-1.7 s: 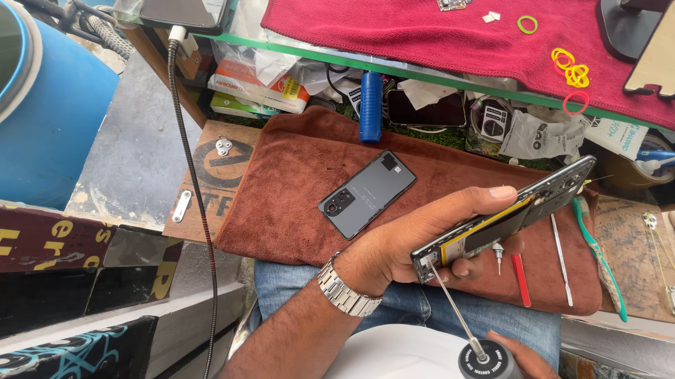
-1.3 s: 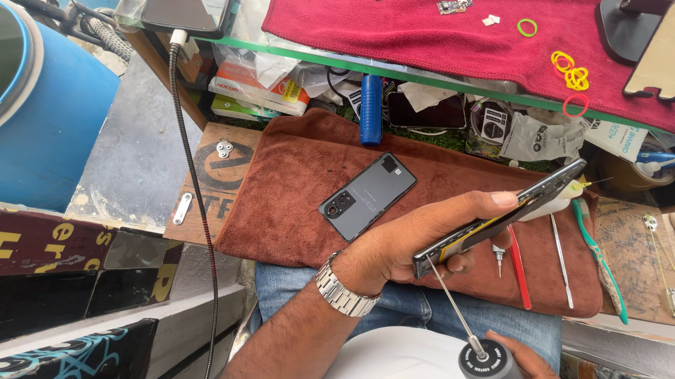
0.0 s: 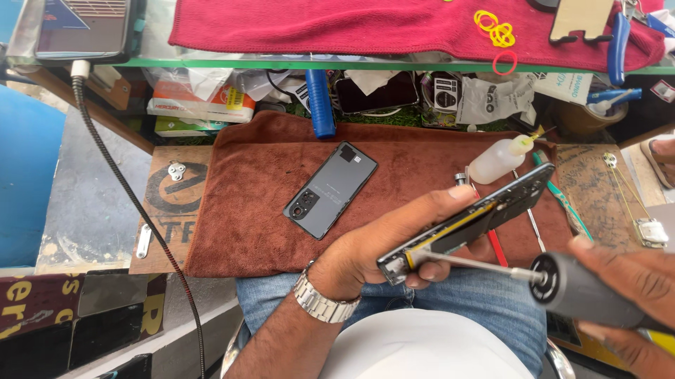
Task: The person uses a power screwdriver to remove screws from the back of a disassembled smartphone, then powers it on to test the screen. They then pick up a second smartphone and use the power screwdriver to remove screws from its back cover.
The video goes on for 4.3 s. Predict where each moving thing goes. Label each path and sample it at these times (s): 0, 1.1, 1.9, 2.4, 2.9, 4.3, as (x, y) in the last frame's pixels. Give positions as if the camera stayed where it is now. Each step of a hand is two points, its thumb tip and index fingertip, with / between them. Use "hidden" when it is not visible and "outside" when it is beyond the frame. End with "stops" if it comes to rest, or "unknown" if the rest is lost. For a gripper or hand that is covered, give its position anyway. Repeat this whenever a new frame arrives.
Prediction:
opened smartphone with exposed battery: (467, 223) (456, 251) (450, 264) (450, 264) (445, 217) (445, 203)
gray power screwdriver: (585, 293) (593, 284) (584, 286) (583, 286) (553, 296) (489, 363)
left hand: (452, 187)/(478, 238) (458, 213)/(480, 259) (454, 240)/(472, 265) (453, 244)/(473, 266) (444, 184)/(459, 228) (436, 182)/(463, 181)
right hand: (587, 329)/(583, 247) (577, 321)/(575, 245) (578, 322)/(566, 251) (573, 323)/(562, 253) (545, 334)/(544, 258) outside/(492, 322)

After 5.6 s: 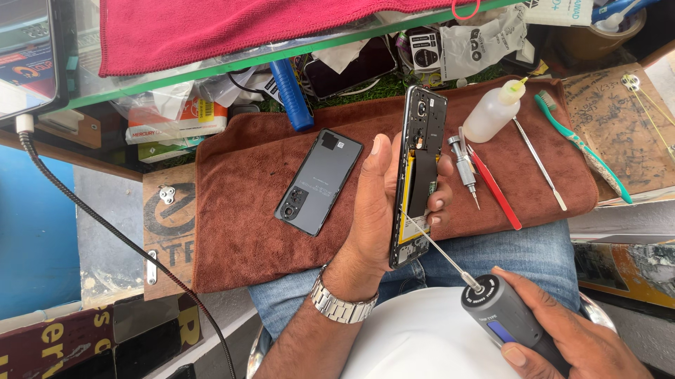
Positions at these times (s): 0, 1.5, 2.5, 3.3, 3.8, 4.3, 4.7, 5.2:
opened smartphone with exposed battery: (418, 177) (427, 185) (435, 189) (443, 205) (440, 217) (444, 223) (445, 225) (442, 228)
gray power screwdriver: (507, 321) (509, 319) (511, 315) (528, 310) (525, 312) (535, 306) (545, 300) (553, 294)
left hand: (373, 138)/(434, 146) (391, 143)/(451, 151) (397, 143)/(462, 162) (417, 152)/(475, 191) (426, 165)/(480, 210) (430, 169)/(487, 216) (432, 175)/(489, 217) (430, 178)/(489, 218)
right hand: (508, 342)/(512, 277) (511, 338)/(517, 274) (510, 333)/(514, 271) (527, 328)/(531, 264) (524, 330)/(528, 268) (534, 326)/(541, 261) (545, 319)/(553, 257) (550, 314)/(561, 252)

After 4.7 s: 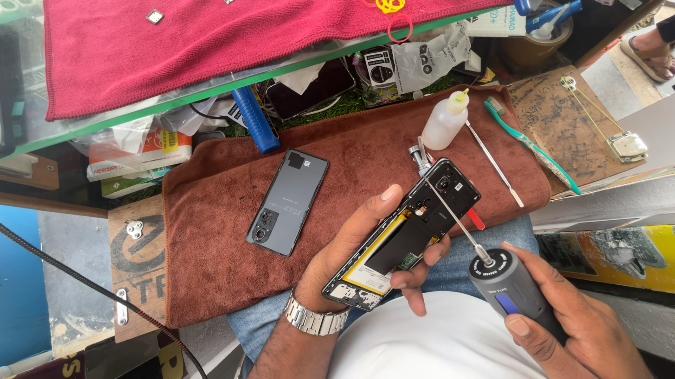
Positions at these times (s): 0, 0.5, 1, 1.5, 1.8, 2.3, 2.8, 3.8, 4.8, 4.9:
opened smartphone with exposed battery: (402, 235) (399, 238) (395, 242) (379, 251) (371, 256) (369, 255) (362, 254) (347, 247) (358, 260) (354, 257)
gray power screwdriver: (512, 295) (517, 288) (534, 286) (501, 299) (501, 298) (498, 297) (500, 296) (509, 300) (493, 292) (493, 294)
left hand: (385, 188)/(441, 224) (383, 191)/(442, 225) (367, 191)/(449, 207) (359, 195)/(451, 174) (362, 191)/(436, 197) (360, 191)/(432, 200) (354, 191)/(436, 195) (331, 184)/(430, 183) (357, 196)/(430, 225) (354, 194)/(422, 219)
right hand: (512, 314)/(515, 251) (516, 308)/(521, 246) (534, 298)/(532, 241) (503, 322)/(498, 255) (504, 319)/(498, 255) (501, 321)/(495, 255) (502, 318)/(496, 253) (508, 322)/(506, 259) (495, 312)/(489, 252) (493, 315)/(487, 255)

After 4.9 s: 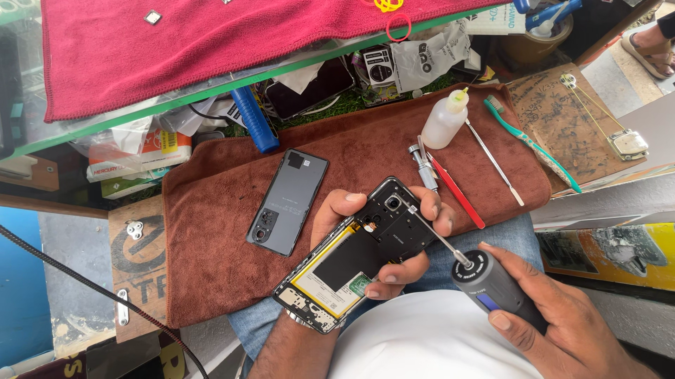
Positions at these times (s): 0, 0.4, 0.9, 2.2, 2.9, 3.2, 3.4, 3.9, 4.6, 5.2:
opened smartphone with exposed battery: (354, 255) (352, 255) (355, 256) (342, 244) (359, 255) (361, 254) (347, 246) (357, 289) (356, 282) (342, 264)
gray power screwdriver: (495, 292) (495, 291) (494, 290) (502, 297) (495, 280) (492, 277) (502, 289) (482, 290) (477, 287) (477, 284)
left hand: (354, 192)/(422, 216) (351, 190)/(413, 220) (356, 192)/(417, 222) (321, 178)/(427, 162) (354, 193)/(446, 208) (357, 190)/(437, 220) (348, 172)/(395, 188) (391, 185)/(404, 185) (373, 172)/(397, 170) (290, 157)/(305, 159)
right hand: (494, 313)/(488, 253) (496, 311)/(489, 251) (496, 310)/(490, 252) (503, 317)/(495, 256) (495, 302)/(493, 244) (495, 302)/(489, 242) (509, 306)/(493, 250) (476, 322)/(469, 254) (471, 313)/(468, 257) (478, 276)/(450, 251)

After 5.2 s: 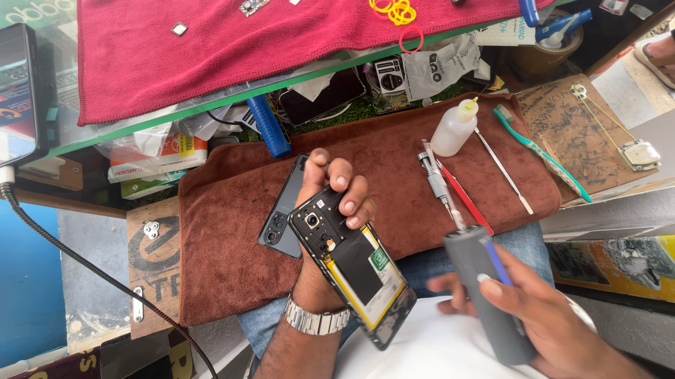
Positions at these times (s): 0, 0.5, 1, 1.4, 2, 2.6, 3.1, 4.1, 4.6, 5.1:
opened smartphone with exposed battery: (353, 267) (415, 245) (391, 236) (383, 232) (388, 238) (397, 241) (394, 240) (393, 241) (389, 233) (399, 237)
gray power screwdriver: (487, 293) (504, 205) (535, 215) (497, 310) (500, 307) (488, 309) (486, 310) (475, 318) (485, 320) (506, 297)
left hand: (306, 163)/(321, 165) (327, 162)/(352, 194) (371, 171)/(433, 159) (379, 172)/(427, 162) (398, 193)/(436, 170) (398, 187)/(438, 180) (395, 186)/(437, 178) (391, 188)/(435, 166) (398, 190)/(428, 170) (407, 191)/(442, 174)
right hand: (488, 284)/(460, 259) (493, 213)/(482, 180) (556, 217)/(513, 190) (502, 324)/(489, 273) (504, 324)/(488, 269) (484, 323)/(476, 267) (489, 326)/(479, 269) (475, 336)/(466, 275) (484, 340)/(477, 275) (503, 324)/(485, 251)

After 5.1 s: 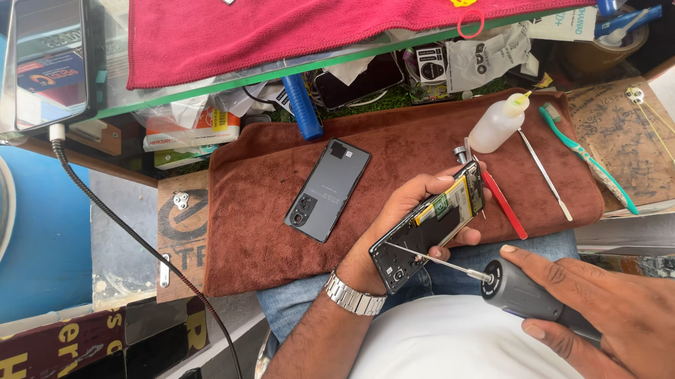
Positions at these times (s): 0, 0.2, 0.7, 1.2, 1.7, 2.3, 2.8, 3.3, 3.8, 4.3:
opened smartphone with exposed battery: (428, 226) (430, 226) (406, 222) (424, 215) (412, 219) (414, 221) (417, 227) (423, 231) (433, 243) (436, 248)
gray power screwdriver: (533, 298) (527, 293) (481, 310) (500, 304) (485, 313) (480, 324) (514, 319) (556, 275) (541, 255) (536, 229)
left hand: (443, 180)/(480, 166) (439, 177)/(480, 169) (419, 170)/(461, 177) (434, 162)/(475, 164) (419, 170)/(456, 172) (421, 171)/(456, 171) (435, 180)/(462, 176) (443, 188)/(464, 182) (456, 197)/(488, 203) (461, 197)/(493, 214)
right hand: (527, 325)/(514, 249) (523, 324)/(506, 248) (479, 333)/(474, 263) (493, 324)/(492, 261) (482, 332)/(484, 272) (479, 345)/(477, 281) (512, 343)/(505, 277) (550, 305)/(541, 230) (550, 287)/(517, 212) (546, 260)/(497, 193)

